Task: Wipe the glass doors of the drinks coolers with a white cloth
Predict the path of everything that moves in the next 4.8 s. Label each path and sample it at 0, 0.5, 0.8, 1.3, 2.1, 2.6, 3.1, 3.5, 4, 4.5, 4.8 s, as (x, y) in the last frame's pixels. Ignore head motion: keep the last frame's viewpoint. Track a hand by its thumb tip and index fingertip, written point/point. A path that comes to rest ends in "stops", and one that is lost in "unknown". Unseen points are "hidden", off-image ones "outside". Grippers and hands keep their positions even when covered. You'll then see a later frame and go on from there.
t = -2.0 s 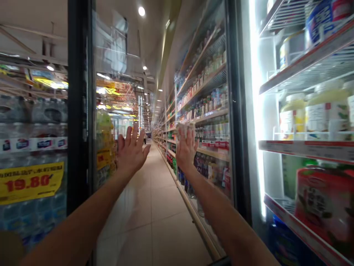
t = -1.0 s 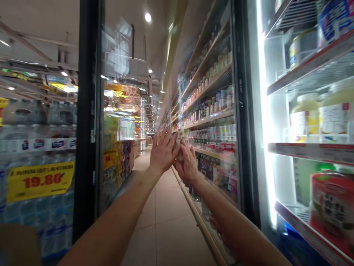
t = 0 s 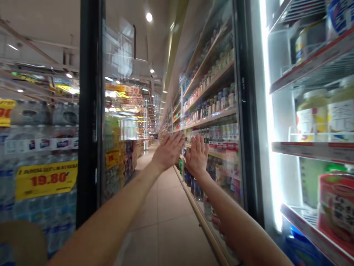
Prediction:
white cloth: (174, 143) (156, 133) (162, 135) (153, 132) (141, 139) (141, 137) (164, 155) (167, 159) (166, 157) (137, 146) (157, 159)
left hand: (177, 146)/(182, 135) (169, 141)/(171, 129) (170, 141)/(173, 130) (168, 140)/(168, 126) (158, 147)/(157, 133) (156, 147)/(155, 134) (166, 160)/(170, 148) (168, 162)/(174, 151) (168, 165)/(174, 153) (155, 159)/(153, 144) (163, 169)/(169, 158)

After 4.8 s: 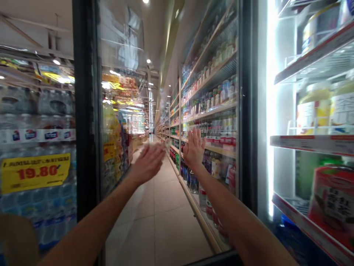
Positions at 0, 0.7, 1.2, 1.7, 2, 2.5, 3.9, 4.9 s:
white cloth: (154, 151) (151, 168) (160, 158) (151, 144) (163, 160) (149, 146) (208, 144) (208, 148)
left hand: (160, 161)/(167, 151) (151, 173)/(157, 162) (161, 164)/(170, 155) (160, 158)/(165, 147) (165, 165)/(174, 155) (155, 156)/(149, 134) (144, 163)/(144, 147) (148, 160)/(146, 146)
right hand: (187, 143)/(189, 130) (186, 143)/(188, 130) (187, 143)/(189, 131) (187, 144)/(189, 130) (187, 144)/(189, 130) (153, 151)/(148, 137) (199, 154)/(200, 143) (197, 156)/(199, 144)

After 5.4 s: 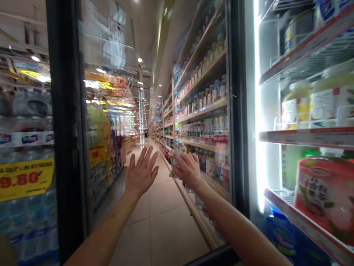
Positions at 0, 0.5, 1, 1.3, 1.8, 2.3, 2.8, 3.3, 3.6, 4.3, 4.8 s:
white cloth: (179, 160) (184, 150) (203, 148) (202, 151) (192, 152) (202, 152) (208, 157) (192, 168) (206, 163) (202, 171) (212, 172)
left hand: (156, 166)/(159, 152) (158, 166)/(159, 152) (158, 166)/(159, 152) (158, 167)/(159, 153) (158, 167)/(159, 152) (157, 167)/(158, 153) (158, 167)/(159, 152) (157, 167)/(159, 153) (158, 167)/(158, 152) (158, 183)/(156, 169) (159, 183)/(156, 169)
right hand: (177, 162)/(176, 156) (184, 144)/(183, 141) (196, 152)/(199, 141) (196, 154)/(197, 148) (187, 156)/(186, 145) (191, 157)/(190, 146) (200, 160)/(203, 147) (193, 173)/(191, 160) (197, 169)/(198, 157) (193, 177)/(191, 165) (205, 179)/(206, 167)

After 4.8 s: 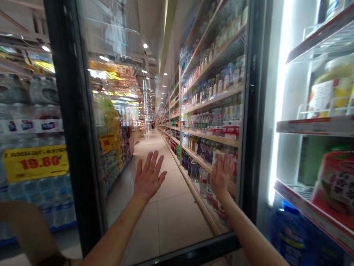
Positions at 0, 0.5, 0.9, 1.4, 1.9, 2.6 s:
white cloth: (220, 162) (193, 169) (212, 167) (193, 180) (214, 177) (205, 148)
right hand: (212, 169)/(214, 156) (198, 175)/(194, 164) (213, 172)/(213, 160) (202, 181)/(193, 173) (213, 181)/(210, 170) (207, 153)/(203, 141)

